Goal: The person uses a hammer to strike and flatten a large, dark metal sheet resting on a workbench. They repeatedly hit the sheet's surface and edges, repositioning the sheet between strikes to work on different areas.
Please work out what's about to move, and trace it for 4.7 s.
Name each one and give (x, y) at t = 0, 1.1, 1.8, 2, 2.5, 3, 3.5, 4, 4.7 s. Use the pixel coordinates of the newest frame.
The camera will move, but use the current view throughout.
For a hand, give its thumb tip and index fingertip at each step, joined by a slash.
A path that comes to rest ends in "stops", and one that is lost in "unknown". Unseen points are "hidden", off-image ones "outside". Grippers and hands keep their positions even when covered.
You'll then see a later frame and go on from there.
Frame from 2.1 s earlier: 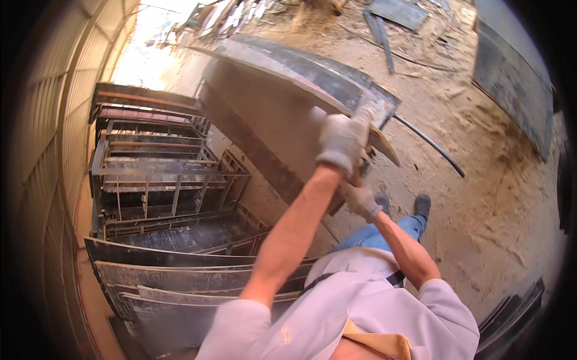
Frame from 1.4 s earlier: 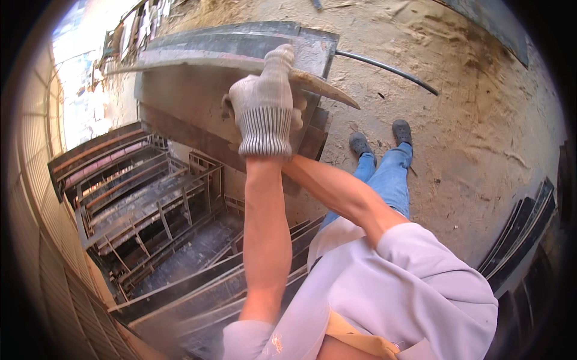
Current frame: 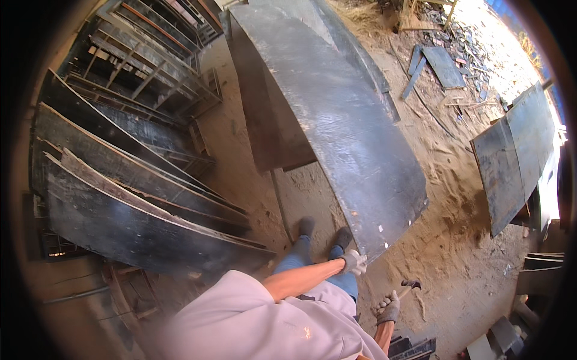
large dark sheet: (338, 126) (302, 96) (322, 82) (324, 77) (320, 72) stops
claw hammer with wooden handle: (403, 293) (333, 177) (357, 110) (335, 130) (345, 119) (348, 115) (337, 107) (352, 112) (356, 119)
left hand: (370, 259)/(370, 263) (234, 164)/(236, 161) (309, 79)/(308, 65) stops
right hand: (397, 288)/(389, 294) (329, 176)/(323, 183) (351, 109)/(346, 117) (328, 128)/(326, 137) (341, 119)/(334, 124) (346, 115)/(340, 114) (337, 109)/(329, 109) (344, 114)/(346, 121) (355, 118)/(348, 119)

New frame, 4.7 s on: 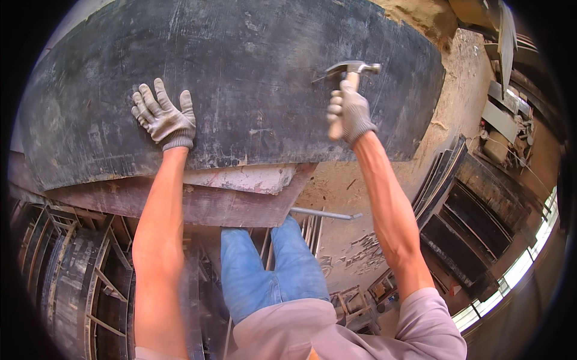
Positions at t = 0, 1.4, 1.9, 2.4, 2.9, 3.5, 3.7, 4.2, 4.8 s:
large dark sheet: (236, 85) (135, 207) (129, 217) (173, 260) (180, 241) (183, 213) stops
claw hammer with wooden handle: (350, 85) (210, 189) (196, 256) (215, 225) (209, 219) (216, 256) (227, 249) (209, 242) (214, 223)
left hand: (187, 91)/(158, 78) (157, 199)/(130, 190) (49, 206)/(58, 197) (87, 265)/(98, 259) (88, 276)/(105, 287) (94, 272)/(107, 274) (94, 274)/(106, 273) (95, 281)/(105, 275) (97, 279)/(110, 277)
right hand: (345, 84)/(337, 95) (212, 213)/(230, 204) (207, 269)/(210, 266) (221, 242)/(241, 236) (207, 235)/(229, 237) (220, 265)/(228, 261) (237, 236)/(212, 244) (219, 228)/(196, 234) (199, 209)/(194, 217)

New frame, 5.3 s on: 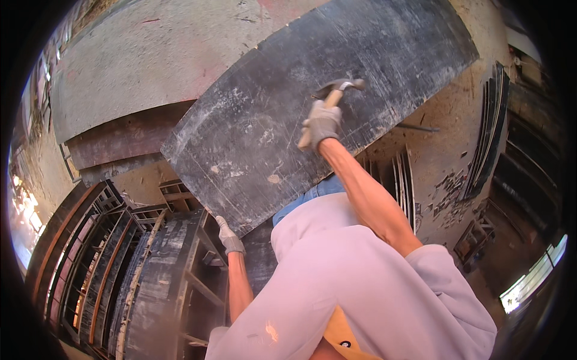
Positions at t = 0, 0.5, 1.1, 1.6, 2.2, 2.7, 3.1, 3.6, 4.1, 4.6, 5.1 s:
large dark sheet: (320, 97) (315, 100) (313, 109) (306, 108) (315, 97) (314, 92) (296, 118) (285, 135) (284, 111) stops
claw hammer with wooden handle: (331, 102) (336, 98) (320, 93) (337, 58) (343, 106) (330, 97) (326, 149) (249, 194) (272, 202) (275, 215) (278, 197)
left hand: (216, 217)/(227, 215) (219, 218)/(228, 216) (218, 217)/(231, 218) (223, 218)/(235, 222) (216, 215)/(228, 220) (222, 214)/(233, 214) (224, 217)/(227, 206) (236, 203)/(249, 196) (227, 181)/(239, 176) (228, 175)/(243, 170) (231, 178)/(247, 172)
right hand: (316, 103)/(314, 110) (336, 112)/(344, 112) (335, 83)/(333, 80) (342, 72)/(345, 69) (346, 105)/(335, 120) (332, 106)/(339, 112) (328, 165)/(330, 161) (261, 210)/(265, 200) (267, 211)/(270, 204) (269, 229)/(277, 221) (278, 209)/(288, 201)

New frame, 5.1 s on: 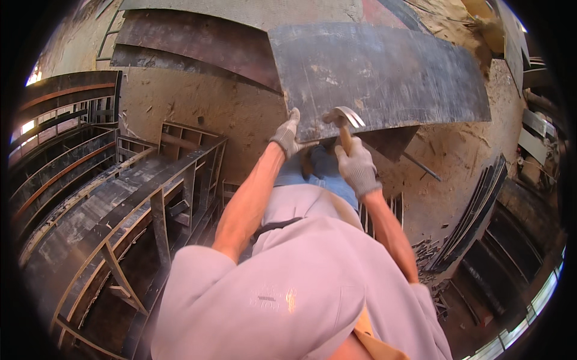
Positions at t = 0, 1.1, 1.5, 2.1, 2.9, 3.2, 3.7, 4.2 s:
large dark sheet: (379, 76) (392, 80) (419, 91) (415, 90) (407, 94) (400, 86) (389, 77) (381, 80)
claw hammer with wooden handle: (345, 135) (352, 141) (385, 134) (401, 137) (399, 187) (430, 200) (457, 167) (432, 103)
left hand: (295, 107)/(305, 115) (303, 110)/(313, 113) (330, 153)/(334, 133) (284, 160)/(285, 150) (302, 133)/(304, 134) (277, 126)/(283, 127) (261, 133)/(264, 131) (266, 134)/(268, 134)
right hand: (339, 146)/(350, 145) (343, 150)/(348, 150) (369, 130)/(373, 132) (386, 128)/(392, 131) (389, 185)/(389, 186) (428, 197)/(422, 202) (454, 167)/(450, 169) (432, 114)/(433, 115)

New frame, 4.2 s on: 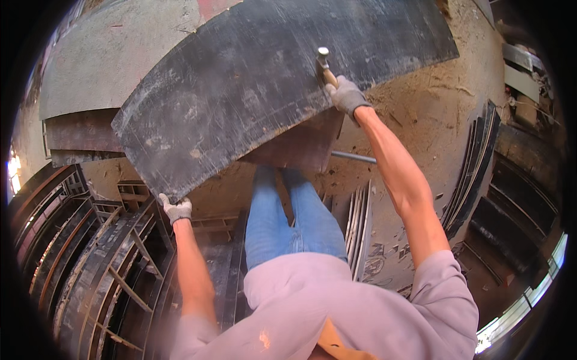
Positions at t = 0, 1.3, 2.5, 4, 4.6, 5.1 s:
large dark sheet: (270, 72) (285, 79) (291, 70) (308, 75) (307, 71) (309, 67)
claw hammer with wooden handle: (328, 75) (346, 99) (373, 97) (415, 49) (397, 8) (386, 14)
left hand: (160, 193)/(166, 190) (251, 140)/(257, 135) (257, 134)/(262, 132) (270, 157)/(275, 156) (264, 167)/(269, 166) (261, 169)/(265, 169)
right hand: (332, 89)/(340, 88) (345, 113)/(351, 114) (372, 108)/(375, 103) (415, 52)/(412, 59) (391, 10)/(393, 19) (383, 17)/(386, 28)

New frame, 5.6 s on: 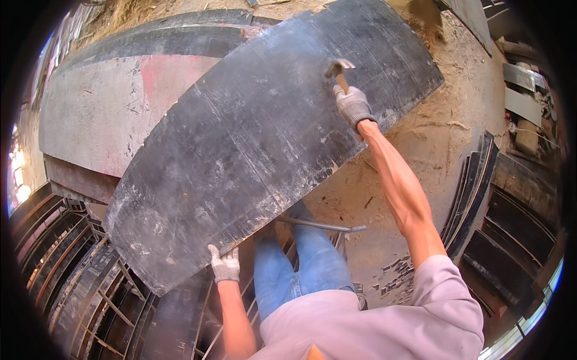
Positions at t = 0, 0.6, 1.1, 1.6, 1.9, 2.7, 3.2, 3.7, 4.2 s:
large dark sheet: (266, 135) (264, 136) (274, 135) (288, 247) (257, 313) (259, 283) (294, 278) (272, 288) (275, 249)
claw hammer with wooden handle: (342, 81) (365, 106) (370, 146) (425, 251) (440, 292) (431, 214) (402, 276) (387, 278) (414, 260)
left hand: (208, 244)/(218, 240) (206, 245)/(215, 240) (196, 244)/(205, 240) (139, 315)/(146, 302) (103, 326)/(108, 311) (87, 295)/(111, 287) (118, 350)/(123, 311) (123, 343)/(148, 322) (111, 328)/(126, 297)
right hand: (340, 88)/(349, 98) (355, 112)/(357, 121) (353, 145)/(357, 146) (402, 253)/(400, 262) (414, 291)/(411, 293) (417, 211)/(417, 210) (395, 271)/(393, 272) (387, 274)/(381, 274) (406, 267)/(411, 262)

